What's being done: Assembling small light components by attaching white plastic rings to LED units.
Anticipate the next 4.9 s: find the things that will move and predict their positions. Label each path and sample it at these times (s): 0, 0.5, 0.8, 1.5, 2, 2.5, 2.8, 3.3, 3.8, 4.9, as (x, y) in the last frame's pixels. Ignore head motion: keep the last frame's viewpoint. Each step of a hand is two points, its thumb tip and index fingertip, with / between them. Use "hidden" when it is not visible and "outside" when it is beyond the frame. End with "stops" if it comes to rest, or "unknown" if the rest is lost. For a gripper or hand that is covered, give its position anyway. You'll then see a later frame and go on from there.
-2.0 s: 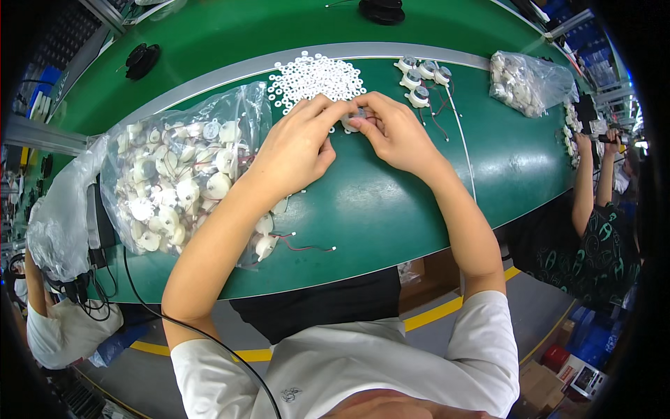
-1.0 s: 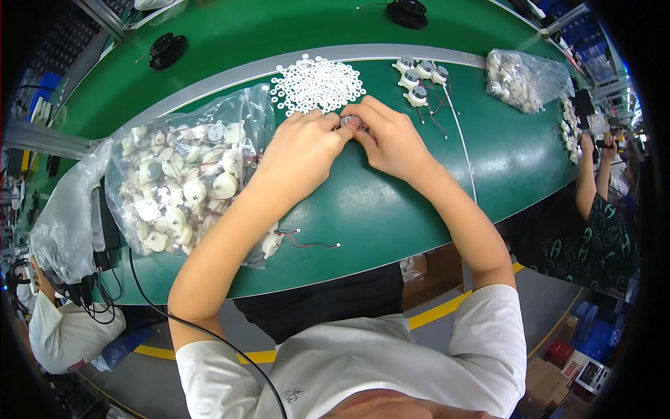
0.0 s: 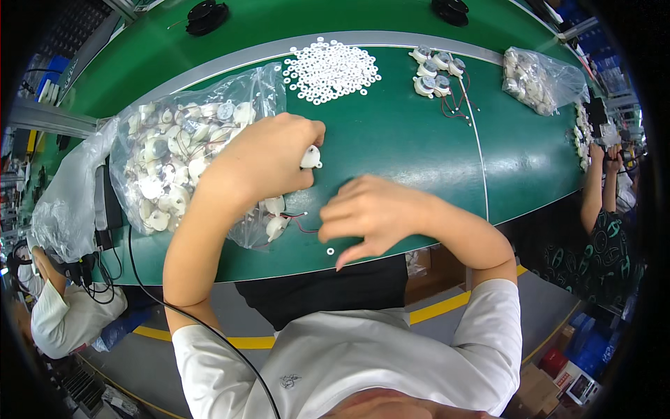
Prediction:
white LED unit with wire: (310, 157) (320, 89) (357, 113) (327, 176) (356, 122) (390, 78) (409, 95) (375, 111) (371, 113) (363, 118)
left hand: (299, 171)/(312, 143) (328, 102)/(318, 76) (336, 94)/(339, 87) (317, 182)/(332, 126) (359, 143)/(358, 111) (361, 124)/(354, 102) (357, 132)/(356, 80) (357, 133)/(374, 100) (358, 142)/(347, 117) (337, 141)/(355, 119)
right hand: (341, 262)/(338, 233) (333, 237)/(336, 224) (357, 123)/(367, 114) (374, 100)/(368, 91) (365, 120)/(349, 100) (410, 69)/(371, 62) (424, 83)/(396, 85) (376, 109)/(375, 106) (365, 112)/(377, 112) (366, 127)/(365, 111)

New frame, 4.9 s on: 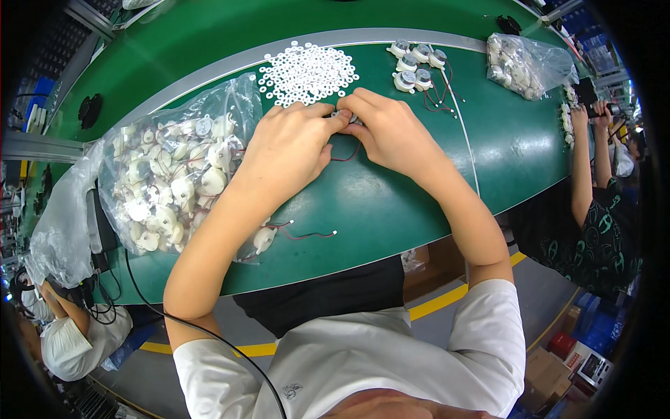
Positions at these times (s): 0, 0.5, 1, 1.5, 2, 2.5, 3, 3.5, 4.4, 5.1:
white LED unit with wire: (344, 119) (397, 87) (403, 82) stops
white LED unit with wire: hidden (276, 180) (340, 126) (354, 109) (354, 115) (349, 113) (359, 103) (345, 113) (322, 122) (321, 116)
small white plastic ring: hidden hidden hidden hidden (303, 118) (305, 123) (306, 128) (321, 131) hidden hidden
left hand: (320, 146)/(336, 121) (274, 194)/(288, 149) (337, 156)/(342, 114) (291, 122)/(298, 89) (304, 132)/(313, 105) (307, 121)/(310, 107) (299, 118)/(305, 105) (315, 131)/(314, 112) (295, 129)/(320, 109) (296, 144)/(314, 123)
right hand: (348, 129)/(346, 112) (393, 95)/(397, 77) (343, 156)/(324, 100) (342, 111)/(340, 87) (344, 130)/(353, 107) (339, 125)/(351, 103) (344, 104)/(358, 100) (347, 114)/(347, 106) (328, 126)/(324, 111) (324, 129)/(320, 113)

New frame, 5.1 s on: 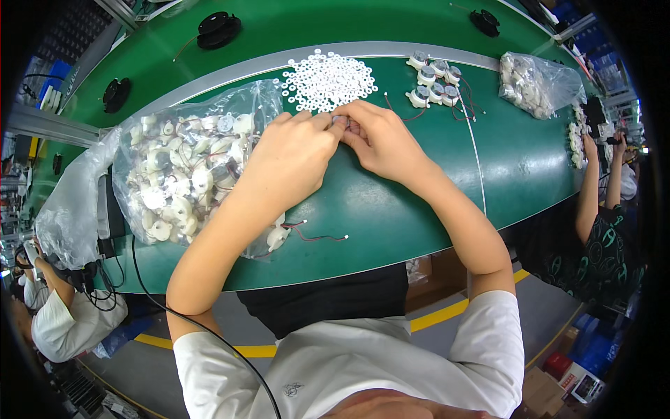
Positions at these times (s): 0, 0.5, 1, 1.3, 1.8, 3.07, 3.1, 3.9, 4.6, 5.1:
white LED unit with wire: (340, 124) (344, 127) (448, 75) stops
white LED unit with wire: hidden hidden (309, 161) (336, 173) (377, 108) (362, 126) (362, 126) (353, 127) (343, 128) (358, 121)
small white plastic ring: hidden hidden hidden hidden hidden (332, 124) (332, 124) (345, 140) stops
left hand: (315, 148)/(333, 129) (319, 152)/(332, 135) (297, 171)/(310, 149) (325, 189)/(337, 164) (334, 136)/(335, 89) (322, 141)/(327, 118) (326, 142)/(331, 118) (339, 147)/(350, 110) (331, 140)/(347, 116) (343, 147)/(354, 115)
right hand: (342, 137)/(339, 120) (340, 139)/(336, 123) (436, 78)/(445, 66) (443, 71)/(460, 55) (372, 110)/(358, 96) (358, 134)/(364, 123) (358, 134)/(363, 124) (355, 124)/(359, 121) (355, 130)/(350, 120) (366, 120)/(364, 111)

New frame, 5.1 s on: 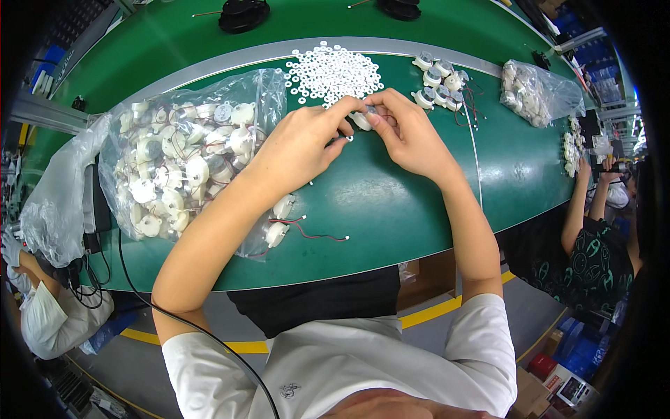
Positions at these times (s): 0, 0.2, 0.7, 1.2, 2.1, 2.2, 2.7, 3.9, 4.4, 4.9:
white LED unit with wire: (363, 118) (363, 125) (351, 127) (355, 126) (463, 75) stops
white LED unit with wire: (283, 206) (283, 206) (283, 206) (283, 206) (324, 167) (331, 161) (357, 137) (384, 99) (370, 109) (362, 120)
left hand: (344, 143)/(358, 111) (332, 133)/(352, 105) (328, 130)/(351, 115) (318, 139)/(343, 126) (276, 204)/(293, 187) (275, 203)/(290, 187) (353, 136)/(348, 115) (323, 125)/(327, 106) (335, 132)/(341, 115) (342, 135)/(350, 105)
right hand: (370, 118)/(367, 108) (369, 126)/(365, 116) (357, 128)/(356, 116) (348, 138)/(348, 124) (452, 74)/(459, 69) (450, 74)/(456, 71) (384, 153)/(392, 98) (399, 90)/(368, 90) (374, 105)/(365, 101) (363, 120)/(368, 119)

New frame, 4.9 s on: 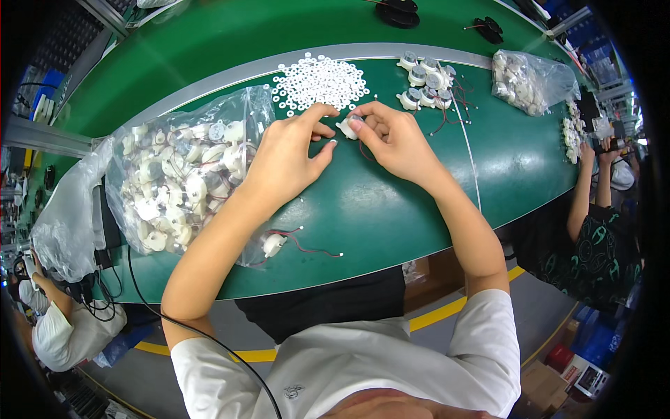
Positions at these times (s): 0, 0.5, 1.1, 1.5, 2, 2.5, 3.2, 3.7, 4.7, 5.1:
white LED unit with wire: (350, 127) (347, 131) (341, 137) (339, 133) (336, 134) (417, 79) (412, 81) stops
white LED unit with wire: (274, 244) (274, 244) (274, 244) (274, 244) (274, 244) (312, 215) (368, 172) (349, 166) (357, 136) (357, 138)
left hand: (331, 144)/(337, 113) (330, 142)/(327, 107) (312, 150)/(339, 127) (307, 151)/(334, 133) (307, 161)/(330, 142) (257, 269)/(286, 246) (359, 189)/(388, 146) (344, 179)/(360, 155) (318, 141)/(330, 109) (311, 126)/(316, 103)
right hand: (352, 126)/(357, 125) (346, 128)/(354, 126) (343, 137)/(344, 125) (341, 143)/(337, 125) (341, 147)/(335, 129) (415, 78)/(421, 69) (377, 94)/(372, 70) (418, 74)/(428, 75) (349, 147)/(356, 128) (346, 143)/(350, 115)

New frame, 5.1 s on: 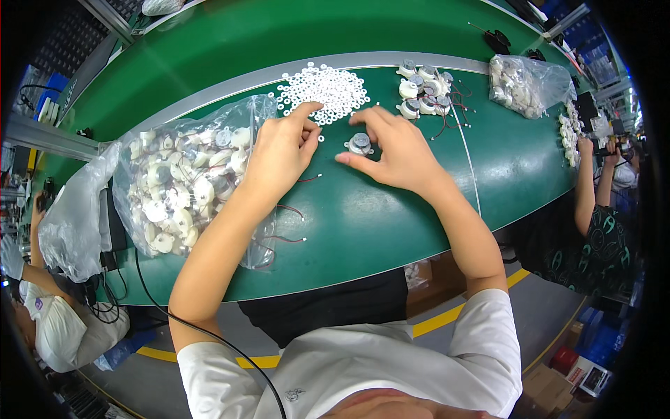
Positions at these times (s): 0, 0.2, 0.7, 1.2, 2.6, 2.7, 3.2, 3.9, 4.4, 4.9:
white LED unit with wire: (359, 145) (357, 140) (349, 138) (346, 140) (341, 142) (337, 146) (334, 145) (425, 78) (444, 73) (445, 73)
left hand: (314, 133)/(319, 111) (314, 139)/(320, 113) (326, 151)/(337, 109) (327, 149)/(338, 108) (307, 160)/(330, 146) (306, 163)/(330, 147) (307, 168)/(328, 146) (244, 205)/(250, 176) (250, 214)/(263, 187) (292, 211)/(307, 180)
right hand: (348, 150)/(351, 122) (348, 147)/(351, 134) (350, 133)/(355, 134) (339, 139)/(350, 135) (338, 155)/(337, 141) (336, 157)/(335, 142) (333, 155)/(330, 138) (412, 85)/(418, 72) (434, 71)/(440, 67) (433, 69)/(438, 65)

